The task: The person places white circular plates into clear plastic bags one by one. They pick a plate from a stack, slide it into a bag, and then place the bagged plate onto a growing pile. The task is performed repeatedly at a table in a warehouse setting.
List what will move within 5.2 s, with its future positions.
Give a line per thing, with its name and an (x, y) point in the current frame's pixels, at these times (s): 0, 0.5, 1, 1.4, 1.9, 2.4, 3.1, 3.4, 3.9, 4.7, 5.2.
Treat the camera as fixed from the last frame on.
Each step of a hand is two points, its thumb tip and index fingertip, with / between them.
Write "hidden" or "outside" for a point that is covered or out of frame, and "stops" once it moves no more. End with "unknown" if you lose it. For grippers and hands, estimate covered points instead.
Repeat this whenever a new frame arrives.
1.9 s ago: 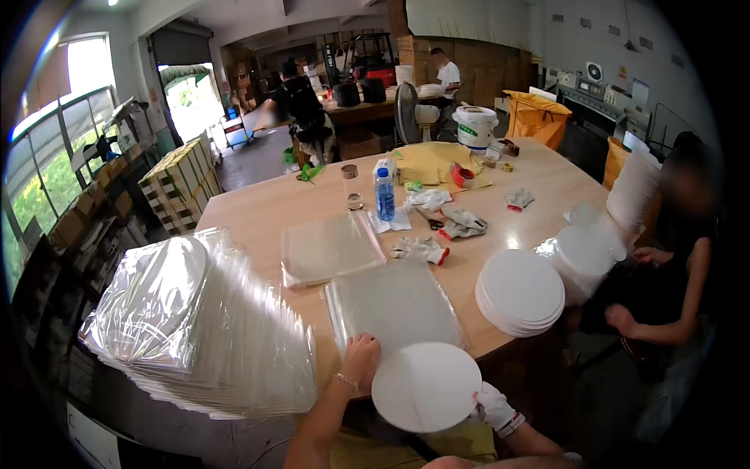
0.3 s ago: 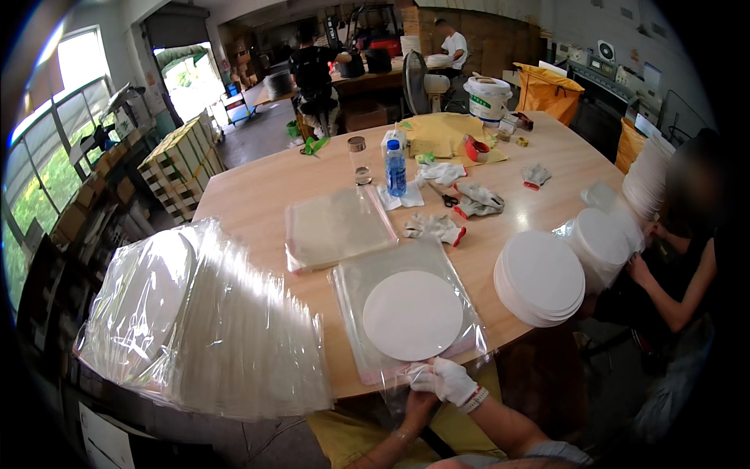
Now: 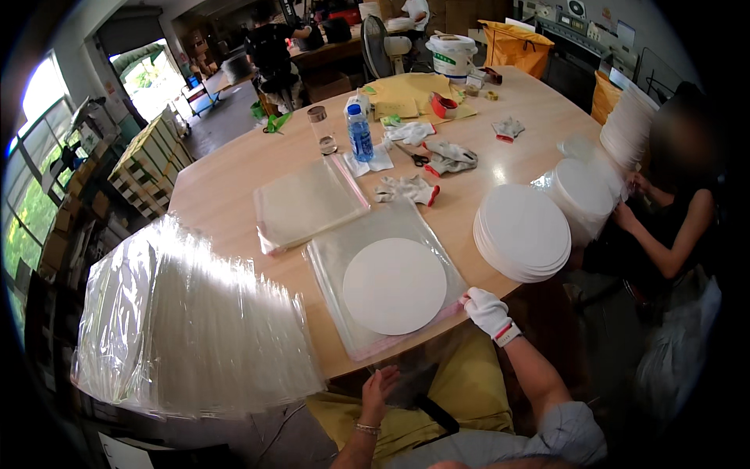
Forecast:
white round plate: (395, 286) (396, 290) (396, 290) (390, 292) (400, 297) (401, 308) (400, 309) (394, 313) (394, 312) (261, 304) (108, 317)
clear plastic bag: (387, 285) (386, 289) (396, 285) (386, 289) (389, 285) (388, 286) (388, 289) (384, 291) (385, 289) (251, 305) (108, 324)
left hand: (378, 370)/(390, 367) (374, 385)/(386, 380) (365, 380)/(383, 377) (346, 385)/(356, 382) (372, 378)/(373, 373) (356, 369)/(359, 376) (356, 363)/(350, 368) (398, 358)/(379, 338) (388, 358)/(392, 354) (258, 425)/(251, 417) (95, 352)/(57, 338)
right hand: (467, 294)/(465, 294) (388, 391)/(389, 386) (572, 370)/(571, 363) (464, 326)/(467, 325) (474, 324)/(472, 322) (466, 309)/(469, 312) (459, 309)/(468, 310) (458, 303)/(468, 304) (466, 308)/(470, 312) (383, 312)/(365, 288) (147, 287)/(164, 296)

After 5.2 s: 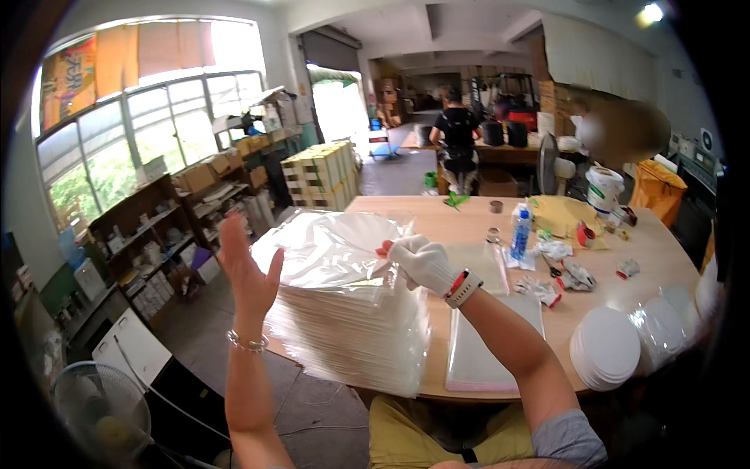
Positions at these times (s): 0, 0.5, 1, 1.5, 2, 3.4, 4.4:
white round plate: (609, 341) (609, 341) (606, 339) (576, 375) (507, 349) (511, 411) (519, 363)
left hand: (291, 255)/(258, 222) (300, 272)/(292, 234) (446, 393)/(449, 393) (544, 380)/(545, 371) (476, 350)/(473, 337) (481, 363)/(481, 359) (511, 402)/(512, 395)
right hand: (388, 243)/(383, 258) (555, 359)/(552, 355) (601, 374)/(605, 364) (571, 405)/(575, 398) (546, 363)/(556, 341) (549, 424)/(541, 424) (534, 395)/(532, 393)

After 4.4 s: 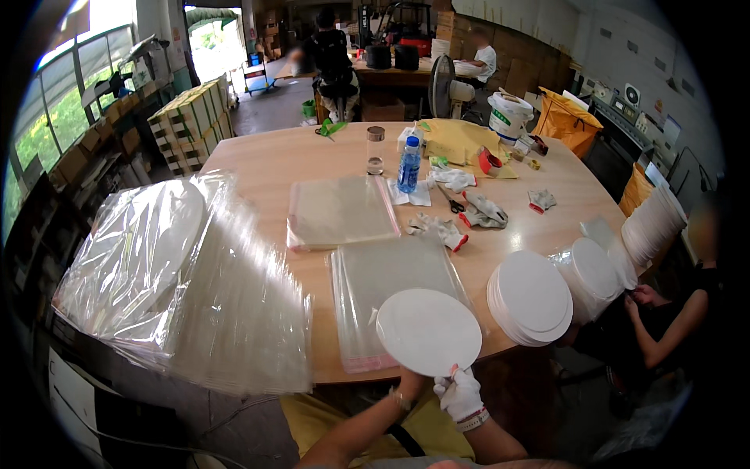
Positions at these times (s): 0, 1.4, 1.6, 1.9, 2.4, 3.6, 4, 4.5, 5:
white round plate: (429, 332) (409, 314) (409, 314) (409, 314) (411, 322) (399, 330) (408, 330) (393, 329) (132, 243)
clear plastic bag: (401, 305) (402, 309) (405, 309) (403, 311) (412, 304) (393, 303) (403, 306) (397, 317) (124, 248)
left hand: (430, 365)/(430, 356) (358, 393)/(374, 393) (359, 391)/(377, 396) (348, 392)/(351, 390) (362, 387)/(363, 383) (363, 362)/(379, 356) (396, 359)/(403, 358) (374, 377)/(375, 375) (95, 292)/(59, 266)
right hand: (456, 366)/(453, 362) (476, 372)/(475, 376) (582, 381)/(583, 381) (485, 375)/(491, 360) (475, 363)/(476, 362) (462, 345)/(466, 348) (465, 340)/(468, 340) (436, 356)/(435, 343) (195, 246)/(189, 245)

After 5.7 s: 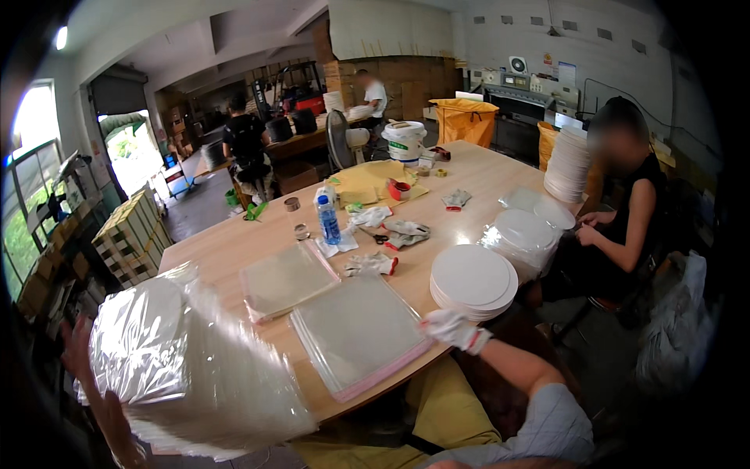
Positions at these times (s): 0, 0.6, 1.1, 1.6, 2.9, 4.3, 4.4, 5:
white round plate: (473, 274) (476, 275) (469, 314) (385, 327) (416, 377) (376, 333) stops
left hand: (144, 369)/(139, 357) (400, 386)/(403, 376) (438, 333)/(436, 329) (353, 348)/(346, 337) (360, 360)/(357, 357) (405, 402)/(402, 398) (402, 405)/(399, 400) (370, 422)/(380, 419)
right hand: (425, 330)/(420, 325) (483, 309)/(479, 292) (477, 347)/(475, 342) (424, 318)/(423, 298) (465, 373)/(456, 372) (415, 371)/(403, 368) (416, 371)/(405, 370) (384, 419)/(383, 414)

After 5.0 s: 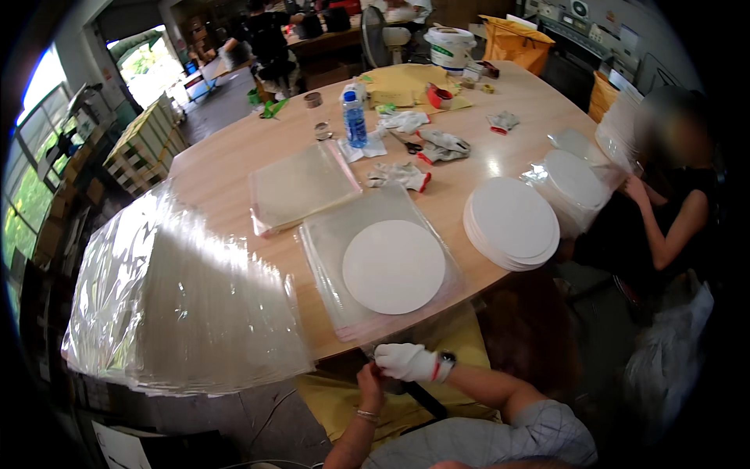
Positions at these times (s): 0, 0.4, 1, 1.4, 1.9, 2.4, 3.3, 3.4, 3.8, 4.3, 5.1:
white round plate: (394, 266) (394, 266) (396, 276) (397, 283) (400, 283) (417, 294) (103, 278) (101, 293) (108, 277) stops
white round plate: (513, 217) (513, 217) (513, 217) (513, 217) (513, 217) (513, 217) (513, 217) (513, 217) (513, 217) (516, 218) (435, 253)
clear plastic bag: (383, 265) (381, 268) (385, 263) (381, 264) (381, 264) (391, 275) (99, 286) (100, 303) (106, 290) stops
left hand: (370, 362)/(381, 360) (350, 367)/(348, 361) (358, 353)/(358, 350) (351, 333)/(350, 345) (340, 339)/(337, 343) (408, 341)/(413, 337) (79, 356)/(50, 345) (88, 369)/(60, 369) (99, 344)/(97, 319) (189, 437)/(190, 435) (392, 286)/(394, 273)
right hand: (385, 366)/(385, 360) (535, 327)/(538, 312) (466, 300)/(464, 300) (459, 287)/(466, 291) (473, 290)/(482, 294) (478, 313)/(478, 320) (127, 269)/(134, 280) (112, 290)/(134, 310) (193, 297)/(180, 298) (521, 260)/(521, 242) (492, 261)/(504, 233)

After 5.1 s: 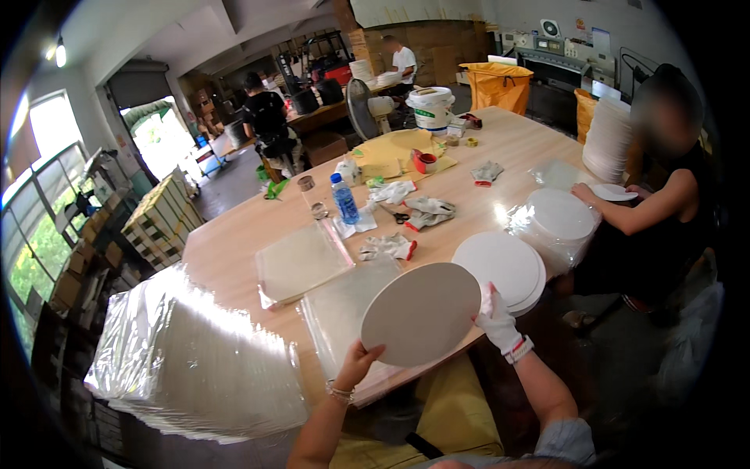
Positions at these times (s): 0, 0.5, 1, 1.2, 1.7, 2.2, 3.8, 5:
white round plate: (421, 314) (390, 322) (449, 383) (413, 391) (399, 348) (399, 350) (393, 326) (393, 326)
clear plastic bag: (355, 328) (355, 328) (364, 325) (364, 326) (356, 328) (373, 333) (375, 328) (382, 324)
left hand: (383, 346)/(384, 335) (353, 340)/(336, 324) (377, 359)/(377, 356) (370, 362)/(369, 356) (351, 354)/(354, 352) (419, 387)/(423, 383) (370, 408)/(388, 409) (461, 370)/(469, 364)
right hand: (479, 315)/(488, 286) (448, 314)/(445, 308) (503, 387)/(493, 382) (468, 390)/(459, 387) (439, 370)/(437, 365) (433, 380)/(432, 373) (580, 321)/(581, 320) (473, 361)/(474, 356)

